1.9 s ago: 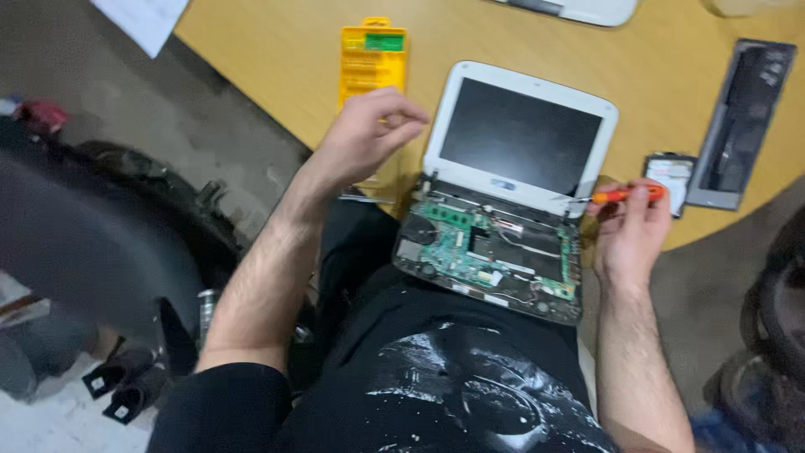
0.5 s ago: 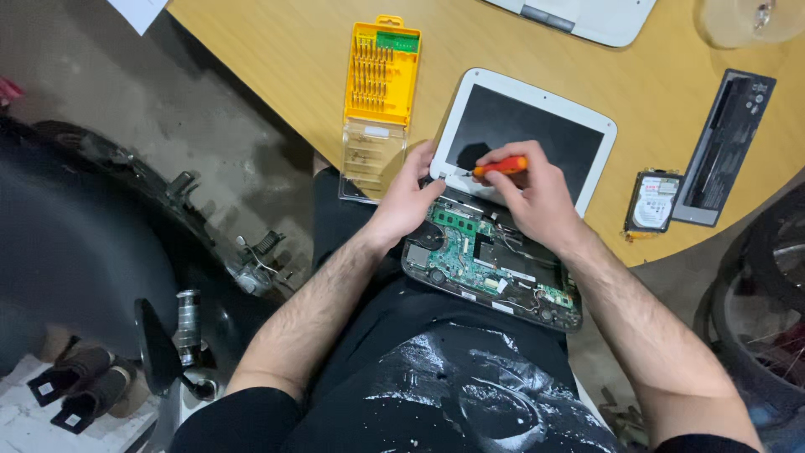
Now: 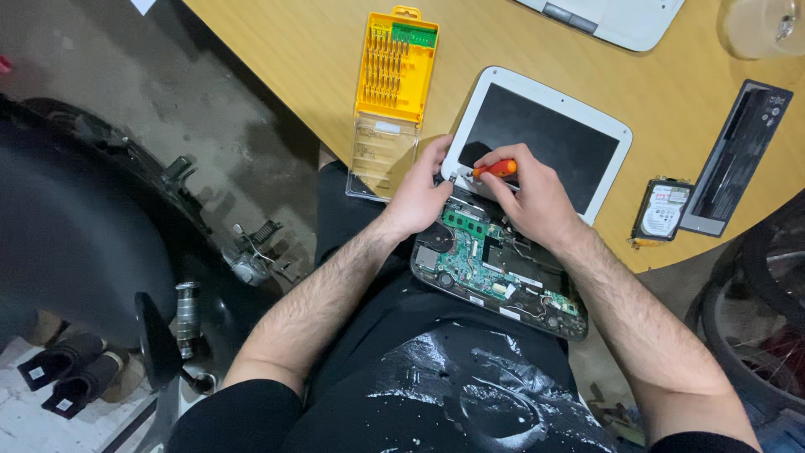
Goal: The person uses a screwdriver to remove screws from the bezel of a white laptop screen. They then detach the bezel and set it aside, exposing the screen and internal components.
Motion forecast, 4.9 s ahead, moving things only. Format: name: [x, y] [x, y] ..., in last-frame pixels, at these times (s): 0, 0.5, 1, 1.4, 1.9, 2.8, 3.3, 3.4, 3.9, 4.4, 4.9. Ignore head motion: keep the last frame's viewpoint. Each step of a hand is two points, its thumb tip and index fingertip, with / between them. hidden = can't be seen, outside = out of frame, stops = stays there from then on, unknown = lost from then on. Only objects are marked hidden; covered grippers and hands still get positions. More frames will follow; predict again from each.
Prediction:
orange-handled screwdriver: [491, 170] [470, 176] [469, 173] [478, 168] [484, 165] [489, 169] [487, 165] [486, 168] [490, 162] [499, 152] [512, 146]
left hand: [452, 188]/[454, 136] [446, 185]/[453, 135] [450, 183]/[458, 129] [473, 180]/[480, 166] [476, 186]/[480, 161] [477, 182]/[483, 161] [477, 184]/[481, 162] [482, 185]/[482, 162] [481, 181]/[484, 156] [470, 181]/[481, 147] [460, 181]/[468, 169]
right hand: [484, 176]/[489, 160] [471, 178]/[462, 162] [471, 177]/[465, 163] [480, 170]/[474, 154] [480, 169]/[479, 153] [476, 171]/[482, 158] [479, 169]/[480, 142] [474, 176]/[479, 149] [486, 164]/[481, 140] [487, 167]/[490, 141] [509, 152]/[517, 127]

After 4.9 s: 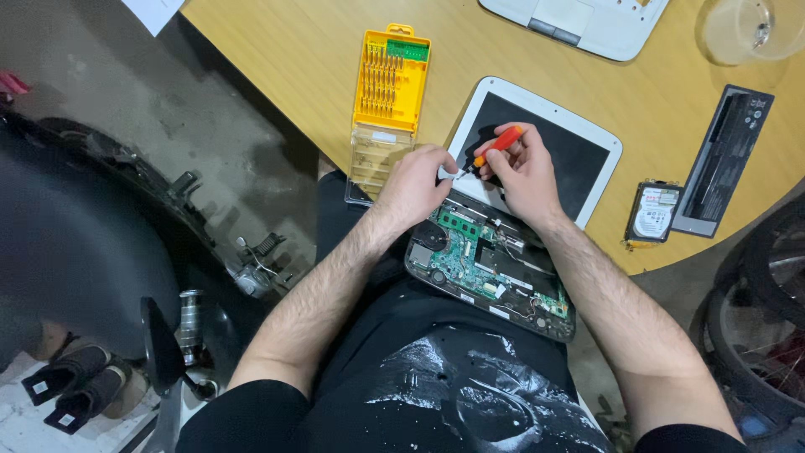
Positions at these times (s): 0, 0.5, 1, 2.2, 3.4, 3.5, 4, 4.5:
orange-handled screwdriver: [494, 147] [497, 145] [511, 150] [500, 150] [510, 150] [510, 153] [581, 186] [594, 200]
left hand: [448, 183]/[455, 172] [453, 182]/[457, 177] [462, 174]/[463, 179] [446, 182]/[449, 165] [441, 173]/[439, 167] [404, 166]/[401, 158] [354, 194]/[353, 190] [359, 198]/[347, 193]
right hand: [492, 153]/[498, 129] [494, 151]/[497, 130] [508, 151]/[512, 133] [486, 160]/[501, 137] [497, 157]/[514, 132] [500, 161]/[517, 133] [565, 188]/[587, 170] [582, 199]/[608, 181]

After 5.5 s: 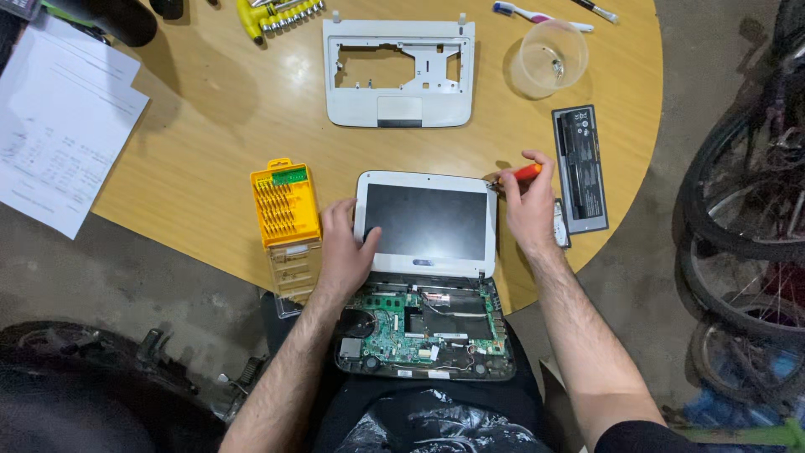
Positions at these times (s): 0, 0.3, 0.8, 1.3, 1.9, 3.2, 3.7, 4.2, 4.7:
orange-handled screwdriver: [519, 175] [516, 169] [505, 167] [502, 175] [491, 177] [502, 181] stops
left hand: [379, 232]/[357, 202] [371, 236]/[354, 207] [352, 233]/[348, 199] [357, 251]/[352, 217] stops
right hand: [505, 175]/[522, 156] [505, 169]/[522, 152] [494, 166]/[509, 151] [486, 185]/[500, 160] [492, 175]/[488, 165] [508, 167]/[502, 162] [511, 161]/[511, 155] [499, 169]/[505, 159] [504, 167]/[508, 162]

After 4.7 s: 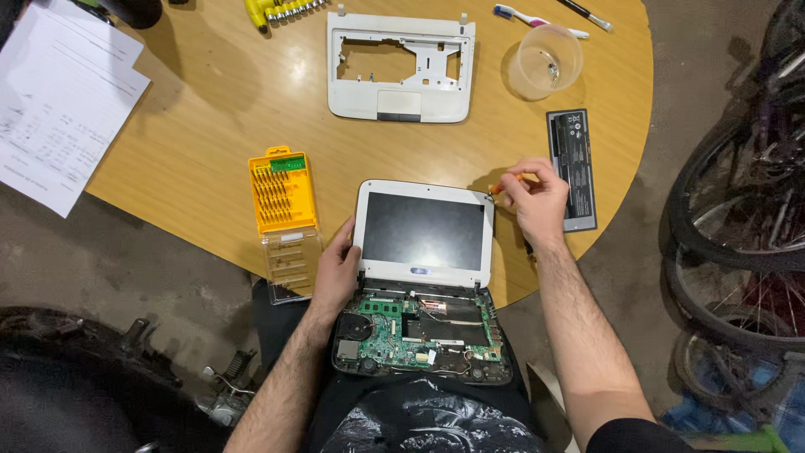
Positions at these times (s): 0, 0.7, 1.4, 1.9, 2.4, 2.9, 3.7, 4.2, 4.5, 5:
orange-handled screwdriver: [503, 184] [503, 180] [520, 175] [500, 193] [460, 226] [480, 234] [418, 171] [394, 158] [392, 160] [373, 168]
left hand: [355, 248]/[353, 218] [354, 249]/[353, 218] [353, 249]/[352, 215] [368, 251]/[358, 214] [423, 264]/[423, 255] [298, 278]/[297, 277] [292, 290]/[281, 296] [362, 211]/[361, 199] [364, 194]/[364, 176] [364, 193]/[365, 179]
right hand: [506, 173]/[510, 168] [507, 174]/[511, 162] [514, 172]/[521, 159] [510, 188]/[507, 178] [471, 222]/[462, 211] [484, 229]/[480, 224] [412, 171]/[420, 163] [380, 161]/[385, 156] [377, 166]/[384, 160] [358, 172]/[369, 151]

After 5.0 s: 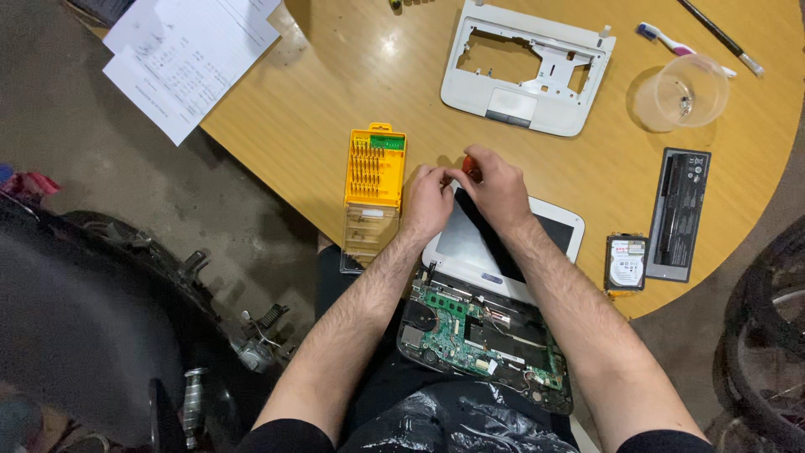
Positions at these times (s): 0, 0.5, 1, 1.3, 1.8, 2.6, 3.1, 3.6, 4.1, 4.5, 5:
orange-handled screwdriver: [468, 166] [475, 159] [475, 160] [472, 164] [471, 161] [472, 159] [465, 159] [468, 163] [466, 164] [471, 161] [487, 156]
right hand: [452, 167]/[469, 148] [473, 162]/[475, 134] [469, 157]/[468, 145] [466, 154]/[468, 141] [472, 152]/[469, 140] [473, 149]/[466, 136] [464, 151]/[464, 141] [463, 156]/[463, 143] [467, 151]/[466, 142] [465, 153]/[468, 139] [474, 157]/[481, 146]

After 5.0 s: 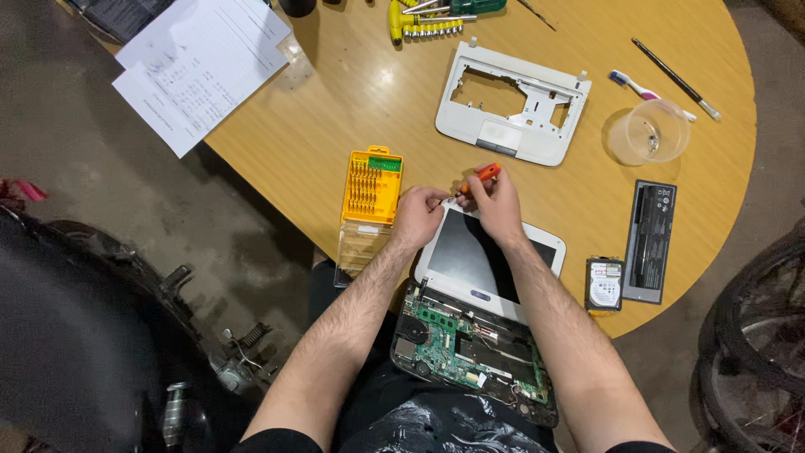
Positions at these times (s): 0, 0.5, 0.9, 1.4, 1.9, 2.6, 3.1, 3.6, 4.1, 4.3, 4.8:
orange-handled screwdriver: [479, 177] [485, 181] [484, 183] [513, 195] [563, 273] [575, 293] [569, 319] [567, 326] [563, 315] [567, 311] [593, 293]
left hand: [441, 206]/[447, 195] [439, 207]/[451, 196] [448, 209]/[452, 198] [446, 236]/[440, 234] [343, 273]/[338, 271] [369, 274]/[365, 273] [444, 274]/[421, 245] [446, 285]/[420, 253] [447, 279]/[427, 241] [448, 273]/[432, 238] [436, 242]/[429, 218]
right hand: [467, 178]/[473, 169] [478, 179]/[483, 168] [474, 183]/[480, 171] [504, 191]/[512, 185] [555, 266]/[561, 259] [569, 284]/[563, 288] [548, 312]/[549, 309] [543, 316]/[550, 330] [545, 305]/[549, 309] [556, 304]/[549, 308] [580, 287]/[586, 286]

